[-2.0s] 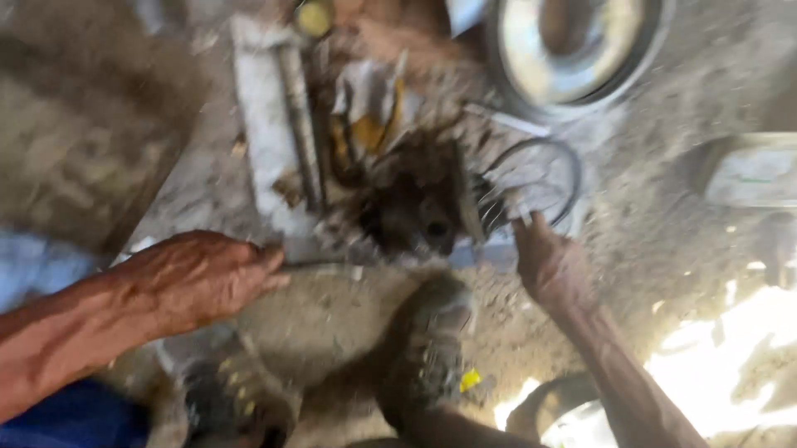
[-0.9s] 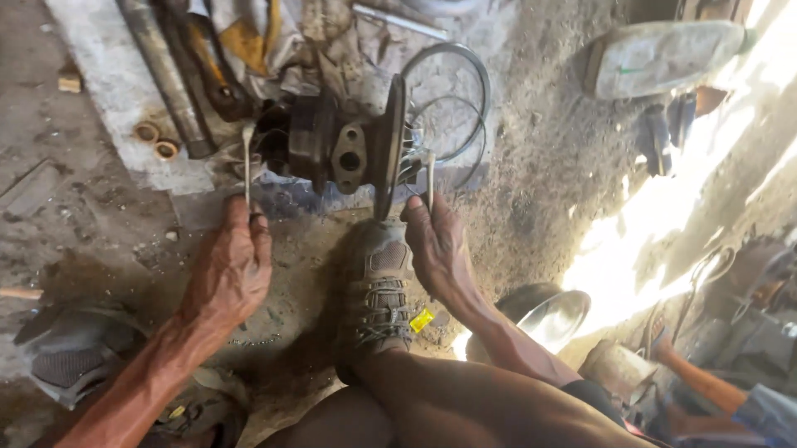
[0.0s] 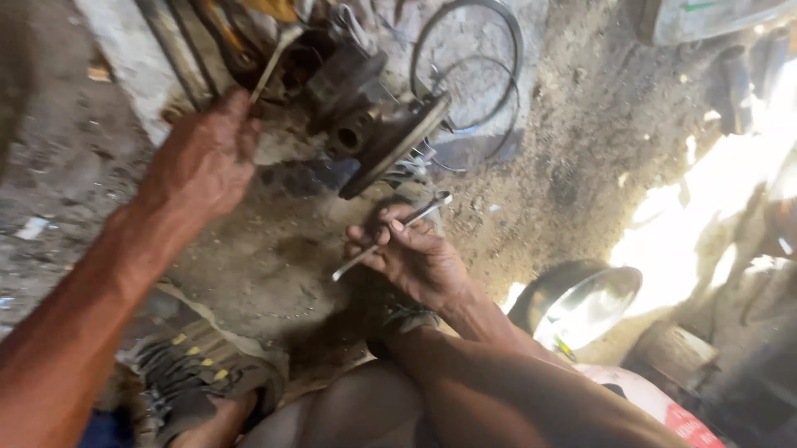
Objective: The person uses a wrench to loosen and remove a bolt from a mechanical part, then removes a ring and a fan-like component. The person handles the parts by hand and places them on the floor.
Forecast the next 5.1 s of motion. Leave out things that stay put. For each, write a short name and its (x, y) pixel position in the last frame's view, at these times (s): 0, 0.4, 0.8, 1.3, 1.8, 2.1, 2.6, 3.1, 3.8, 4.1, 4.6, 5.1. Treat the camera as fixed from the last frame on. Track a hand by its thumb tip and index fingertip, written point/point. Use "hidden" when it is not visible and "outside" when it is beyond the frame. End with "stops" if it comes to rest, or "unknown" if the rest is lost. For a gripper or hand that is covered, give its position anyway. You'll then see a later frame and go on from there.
large combination wrench: (253, 100) (254, 97) (255, 99) (254, 103) (258, 102) (264, 108) (248, 102) (262, 115) (261, 89) (259, 66) (264, 56) (260, 39)
small combination wrench: (392, 235) (492, 187) (491, 169) (500, 160) (487, 133) (492, 156) (493, 144) (496, 135) (497, 136) (495, 139) (517, 128) (525, 132)
fan-like compressor wheel: (415, 156) (411, 163) (408, 170) (404, 173) (407, 172) (405, 174) (401, 170) hidden hidden hidden hidden hidden
left hand: (252, 131)/(249, 130) (253, 138)/(240, 130) (253, 132)/(246, 121) (262, 143)/(243, 127) (256, 138)/(251, 114) (278, 148)/(257, 118) (255, 141)/(249, 131) (267, 138)/(264, 133) (265, 138)/(247, 94) (275, 131)/(239, 51) (274, 108)/(244, 56) (256, 101)/(250, 35)
right hand: (395, 227)/(389, 218) (486, 216)/(476, 184) (442, 189)/(463, 184) (435, 181)/(477, 178) (428, 168)/(471, 167) (430, 177)/(468, 176) (451, 166)/(465, 170) (456, 158)/(465, 151) (451, 162)/(477, 155) (466, 164)/(479, 142) (517, 164)/(526, 146) (531, 126)/(539, 141)

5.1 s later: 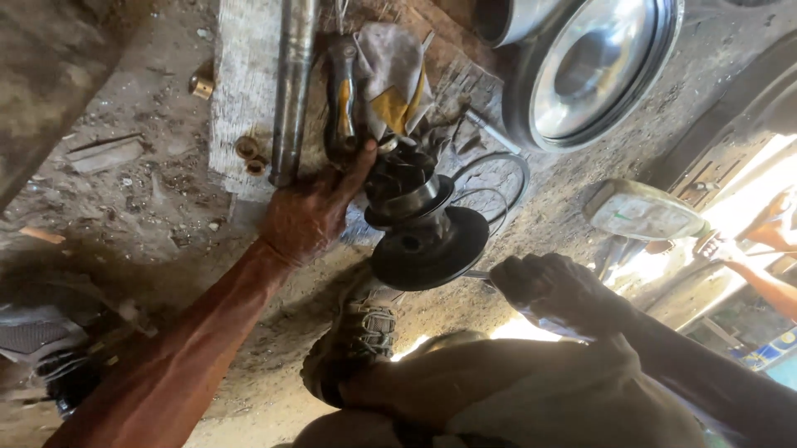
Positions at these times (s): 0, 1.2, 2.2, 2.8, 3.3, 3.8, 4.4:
turbocharger core assembly: (417, 218) (420, 226) (463, 201) (465, 206) (467, 212) (461, 204) (460, 202)
large combination wrench: (377, 151) (367, 138) (363, 186) (352, 180) (365, 141) (359, 126) (358, 121)
small combination wrench: (511, 279) (458, 286) hidden (518, 244) (526, 272) (530, 261) (533, 262)
fan-like compressor wheel: hidden hidden hidden (520, 235) (515, 236) (508, 226) (508, 223)
left hand: (343, 184)/(376, 151) (358, 190)/(380, 162) (369, 212)/(382, 178) (368, 214)/(371, 177) (399, 189)/(406, 169) (387, 172)/(396, 164) (388, 171)/(393, 162)
right hand: (516, 278)/(517, 290) (441, 292)/(451, 252) (525, 242)/(493, 236) (535, 241)/(505, 244) (533, 237)/(517, 242) (536, 228)/(516, 233) (547, 227)/(517, 238)

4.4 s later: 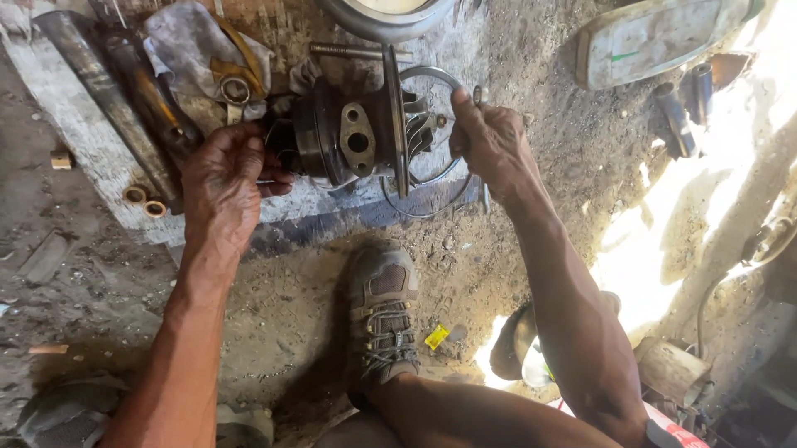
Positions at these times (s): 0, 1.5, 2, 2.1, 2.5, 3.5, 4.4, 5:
turbocharger core assembly: (349, 131) (348, 138) (335, 142) (349, 140) (333, 139) (352, 137) stops
large combination wrench: (233, 122) (246, 127) (243, 128) (233, 153) stops
small combination wrench: (482, 149) (465, 172) (459, 160) (467, 161) (460, 170) (474, 160) (477, 152) (484, 124)
fan-like compressor wheel: (418, 123) (431, 131) (426, 133) (436, 130) (427, 131) (427, 127) (415, 129) (415, 129)
small shaft nut: (441, 121) hidden hidden hidden hidden hidden (440, 124) (446, 84)
brass ring bushing: (61, 159) (61, 159) (61, 159) (61, 159) (61, 160) hidden (116, 157) (116, 157)
left hand: (254, 141)/(261, 132) (260, 145)/(269, 137) (246, 153)/(257, 141) (182, 153)/(195, 148) (58, 173)/outside (126, 155)/(118, 150) (229, 152)/(227, 150) (216, 153)/(216, 157)
right hand: (460, 98)/(452, 136) (448, 108)/(436, 146) (440, 135)/(442, 142) (442, 105)/(461, 144) (436, 106)/(458, 155) (445, 106)/(452, 144) (447, 114)/(447, 141) (462, 73)/(454, 107)

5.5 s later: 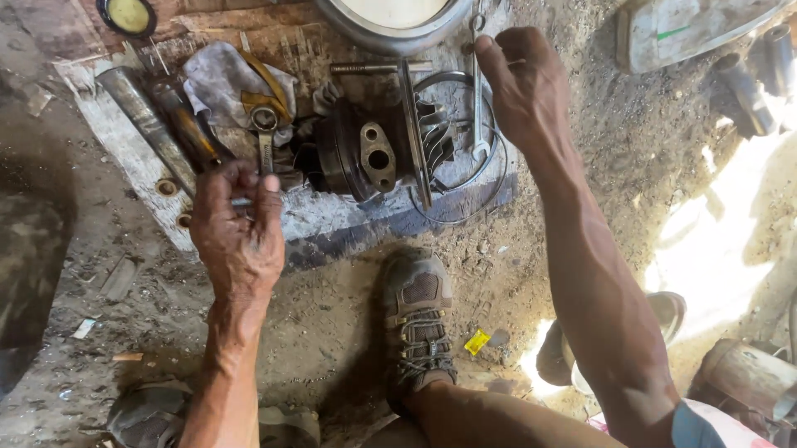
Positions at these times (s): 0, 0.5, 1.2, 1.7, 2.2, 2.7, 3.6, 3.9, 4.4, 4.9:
turbocharger core assembly: (370, 149) (369, 147) (369, 146) (375, 141) (369, 139) (414, 139) (372, 188) (343, 197) (339, 190) (331, 192)
small combination wrench: (478, 90) (473, 67) stops
fan-like compressor wheel: (435, 134) (436, 139) (484, 117) (480, 99) (465, 110) stops
left hand: (273, 179)/(255, 169) (381, 193)/(327, 103) (378, 192)/(327, 100) (385, 192)/(334, 99) (337, 213)/(297, 99) (340, 207)/(293, 105) (284, 170)/(300, 124) (274, 151)/(274, 124) (273, 148)/(259, 126) (276, 154)/(257, 134)
right hand: (474, 46)/(485, 70) (440, 127)/(436, 124) (499, 130)/(508, 108) (482, 117)/(512, 96) (383, 168)/(422, 115) (460, 130)/(449, 126) (418, 147)/(411, 173) (378, 146)/(371, 167) (371, 147)/(358, 159) (378, 165)/(369, 118)

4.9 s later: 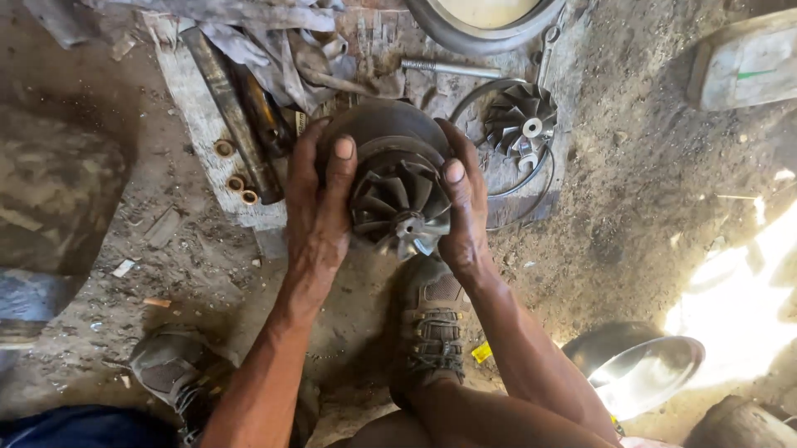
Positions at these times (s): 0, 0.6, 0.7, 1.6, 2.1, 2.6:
turbocharger core assembly: (392, 184) (399, 175) (396, 183) (388, 184) (392, 193) (423, 183)
left hand: (350, 138)/(329, 115) (349, 146)/(324, 125) (353, 144)/(327, 125) (361, 139)/(352, 141) (363, 139)/(352, 153) (407, 282)/(480, 193)
right hand: (451, 167)/(440, 117) (427, 125)/(421, 102) (422, 126)/(419, 105) (438, 140)/(447, 121) (446, 145)/(446, 121) (511, 202)/(515, 167)

